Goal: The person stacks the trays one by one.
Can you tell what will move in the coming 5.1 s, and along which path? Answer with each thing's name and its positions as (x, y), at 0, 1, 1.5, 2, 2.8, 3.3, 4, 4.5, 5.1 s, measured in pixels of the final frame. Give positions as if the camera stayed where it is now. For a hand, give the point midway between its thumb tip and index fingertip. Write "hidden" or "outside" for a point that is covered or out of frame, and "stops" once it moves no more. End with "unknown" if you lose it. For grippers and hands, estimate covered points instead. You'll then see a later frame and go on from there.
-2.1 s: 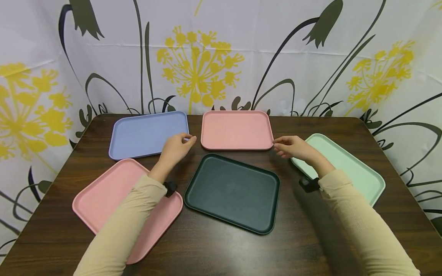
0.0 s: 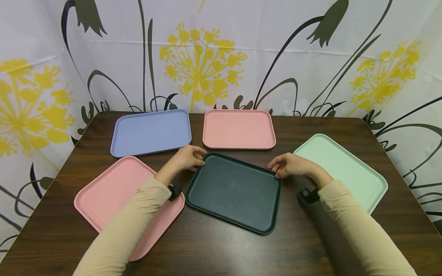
dark green tray: (234, 192) (237, 185) (237, 185) (237, 184) (238, 181) (238, 180) (239, 180) stops
right hand: (263, 172) (263, 163) (265, 163) (265, 164) (264, 160) (265, 159) (264, 161) (264, 159) (264, 157)

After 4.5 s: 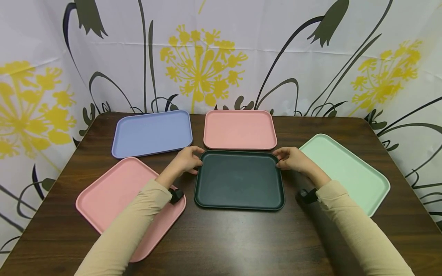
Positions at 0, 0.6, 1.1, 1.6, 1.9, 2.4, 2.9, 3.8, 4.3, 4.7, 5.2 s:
dark green tray: (240, 179) (241, 178) (241, 177) (241, 178) (241, 178) (241, 177) (240, 177) (241, 174) (239, 166) (238, 160) (236, 155)
left hand: (195, 157) (195, 157) (195, 157) (194, 160) (193, 163) (193, 163) (194, 162) (193, 156) (192, 151) (190, 144) (188, 142)
right hand: (265, 160) (265, 157) (266, 158) (268, 160) (268, 162) (268, 161) (268, 162) (268, 159) (266, 154) (267, 149) (266, 149)

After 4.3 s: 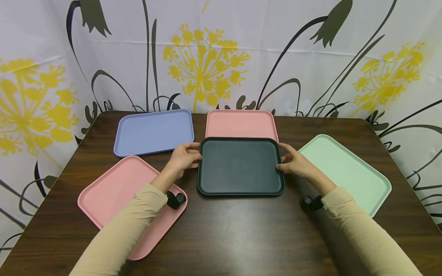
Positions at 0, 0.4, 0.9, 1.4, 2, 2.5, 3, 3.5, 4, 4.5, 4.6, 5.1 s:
dark green tray: (241, 166) (239, 160) (238, 154) (239, 149) (240, 142) (241, 136) (243, 132) (242, 128) stops
left hand: (193, 150) (192, 144) (190, 141) (190, 140) (190, 139) (193, 134) (195, 133) (196, 129) stops
right hand: (267, 154) (269, 149) (267, 149) (270, 145) (271, 139) (272, 137) (273, 135) (271, 131) stops

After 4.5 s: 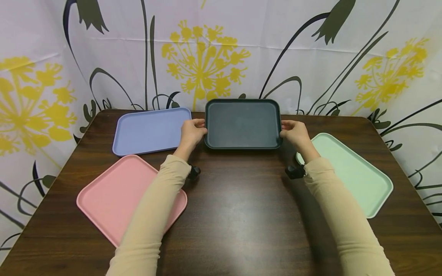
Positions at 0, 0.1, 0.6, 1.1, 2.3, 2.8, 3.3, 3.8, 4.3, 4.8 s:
dark green tray: (243, 123) (243, 123) (242, 124) (242, 127) (241, 129) (241, 130) (241, 131) (241, 133) stops
pink tray: (240, 114) (240, 114) (240, 114) (240, 114) (240, 114) (241, 151) (241, 153) (241, 155) stops
left hand: (197, 126) (197, 126) (197, 125) (198, 126) (198, 127) (198, 130) (197, 131) (197, 135) stops
right hand: (272, 129) (272, 129) (270, 130) (269, 131) (268, 132) (268, 133) (268, 134) (267, 137) stops

